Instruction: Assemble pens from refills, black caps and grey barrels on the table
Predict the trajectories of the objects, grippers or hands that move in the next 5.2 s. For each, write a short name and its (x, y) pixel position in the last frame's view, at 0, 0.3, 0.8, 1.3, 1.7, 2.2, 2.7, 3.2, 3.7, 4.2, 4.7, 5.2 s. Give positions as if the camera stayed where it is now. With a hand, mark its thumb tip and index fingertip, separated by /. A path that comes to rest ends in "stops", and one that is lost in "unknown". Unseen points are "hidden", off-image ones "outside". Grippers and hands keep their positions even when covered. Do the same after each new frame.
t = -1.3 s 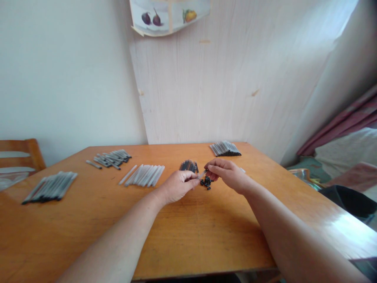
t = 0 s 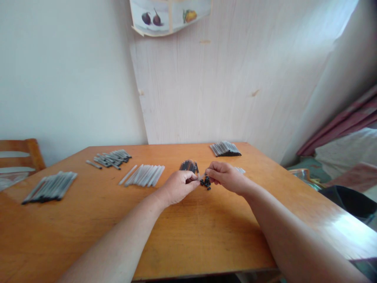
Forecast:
grey pen barrel with refill: (194, 181) (197, 177) (200, 176) (200, 176) (194, 171) (192, 168) (193, 169) (181, 161) (177, 162) (181, 164) stops
small black end cap: (206, 173) (208, 169) (211, 167) (210, 167) (199, 156) (197, 154) (198, 155) (174, 147) (163, 153) (167, 154) (170, 156) (169, 158)
translucent pen cap: hidden hidden hidden hidden hidden hidden hidden (213, 171) (199, 181) (199, 179) (198, 176) (198, 174)
left hand: (200, 183)/(200, 186) (195, 173)/(197, 184) (198, 183)/(196, 188) (200, 184)/(196, 186) (197, 177)/(194, 181) (196, 175)/(194, 180) (196, 175)/(194, 179) (189, 167)/(185, 168) (185, 164)/(183, 165) (189, 166)/(186, 167) (191, 168)/(189, 169) (192, 168)/(190, 169)
right hand: (207, 172)/(210, 178) (209, 168)/(213, 175) (210, 164)/(214, 172) (210, 164)/(213, 172) (223, 160)/(224, 165) (224, 169)/(227, 172) (224, 173)/(228, 176) (215, 172)/(218, 174) (201, 182)/(204, 183) (201, 180)/(203, 182) (200, 179)/(201, 180) (201, 176)/(201, 178)

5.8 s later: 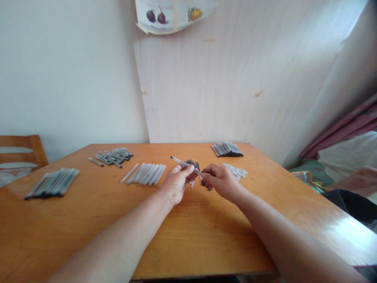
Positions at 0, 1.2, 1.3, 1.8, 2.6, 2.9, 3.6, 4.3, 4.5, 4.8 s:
grey pen barrel with refill: (186, 165) (186, 163) (186, 161) (195, 165) (196, 170) (209, 156) hidden hidden hidden hidden
small black end cap: (171, 157) (173, 152) (173, 150) (205, 158) hidden hidden hidden hidden hidden hidden
translucent pen cap: (200, 174) (196, 172) (196, 172) (192, 170) (187, 167) (201, 151) hidden hidden hidden hidden
left hand: (195, 167)/(193, 167) (195, 165)/(193, 166) (194, 164)/(192, 165) (193, 172)/(195, 170) (187, 171)/(189, 161) (184, 168)/(183, 159) (185, 169)/(185, 162) (185, 170)/(185, 164) stops
right hand: (202, 176)/(203, 178) (200, 177)/(200, 179) (201, 177)/(200, 180) (213, 163)/(210, 162) (210, 175)/(211, 179) (220, 165)/(222, 170) (226, 152)/(227, 154) (221, 152)/(224, 153) stops

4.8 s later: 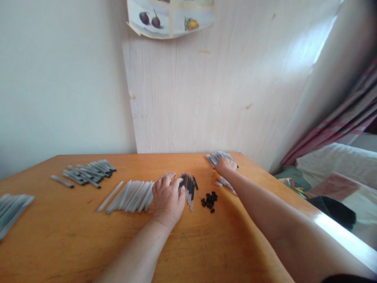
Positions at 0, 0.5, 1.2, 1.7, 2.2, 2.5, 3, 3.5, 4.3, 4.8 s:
left hand: (182, 188)/(183, 182) (182, 188)/(183, 182) (182, 189)/(183, 183) (182, 189)/(183, 184) (183, 189)/(183, 184) (183, 189)/(183, 184) (183, 189)/(184, 184) (178, 186)/(178, 179) (151, 192)/(150, 192) (155, 194)/(153, 193)
right hand: (218, 166)/(220, 166) (220, 164)/(222, 165) (213, 166)/(214, 168) (213, 167)/(214, 168) (213, 167)/(213, 168) (218, 161)/(218, 164) (230, 164)/(227, 167) (223, 173)/(220, 172) (221, 175)/(219, 178) (221, 175)/(220, 179)

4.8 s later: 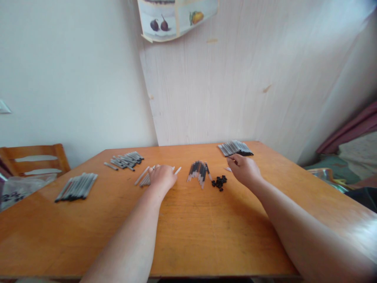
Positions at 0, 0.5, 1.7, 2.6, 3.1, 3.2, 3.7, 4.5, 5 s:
grey pen barrel: (177, 171) (200, 173) (212, 170) (219, 161) (234, 153) (234, 153) (232, 155) (209, 170) (205, 170)
thin black ink refill: hidden hidden (185, 171) (188, 163) (205, 165) (205, 165) (207, 165) (206, 169) (205, 170)
left hand: (173, 175)/(171, 176) (196, 178)/(194, 180) (183, 179)/(183, 180) (181, 172)/(181, 175) (194, 173)/(192, 176) (194, 174)/(192, 176) (194, 174)/(193, 177) (193, 165)/(189, 164) (201, 167)/(202, 166)
right hand: (230, 160)/(230, 165) (212, 175)/(208, 163) (218, 164)/(221, 167) (227, 156)/(231, 161) (242, 149)/(247, 153) (242, 149)/(247, 154) (240, 151)/(245, 155) (224, 174)/(222, 172) (214, 178)/(211, 179)

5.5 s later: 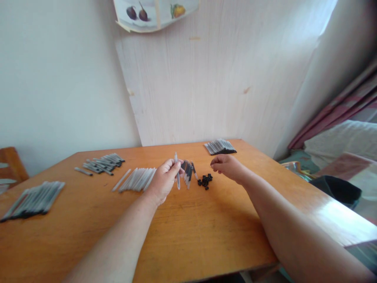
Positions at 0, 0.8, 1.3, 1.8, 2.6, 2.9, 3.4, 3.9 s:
grey pen barrel: (177, 171) (178, 173) (180, 176) (189, 176) stops
thin black ink refill: (177, 171) (178, 173) (180, 176) (189, 176) stops
small black end cap: hidden (214, 176) (213, 171) (203, 164) (199, 168) (199, 169) stops
left hand: (182, 164)/(183, 165) (183, 166)/(184, 167) (186, 169)/(188, 172) (197, 177)/(200, 179) (197, 179)/(199, 181) (197, 180)/(199, 182) (197, 180)/(199, 183) (197, 180)/(197, 186)
right hand: (213, 168)/(212, 168) (218, 178)/(212, 178) (215, 173)/(215, 175) (205, 164)/(205, 165) (201, 169)/(200, 169) (201, 170)/(200, 170) (200, 170)/(200, 172) (200, 170)/(204, 175)

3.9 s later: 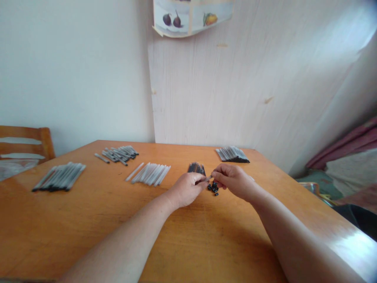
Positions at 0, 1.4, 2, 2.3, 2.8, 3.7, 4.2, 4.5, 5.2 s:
small black end cap: (211, 175) (214, 176) (212, 177) (213, 176) (211, 176) (213, 171) (214, 170) (215, 168) (216, 167)
right hand: (213, 174)/(216, 180) (213, 170)/(219, 184) (212, 175)/(219, 184) (213, 171)/(219, 183) (213, 175)/(215, 180) (215, 171)/(216, 176) (216, 170)/(217, 174) (218, 168)/(219, 171) (220, 166)/(220, 170)

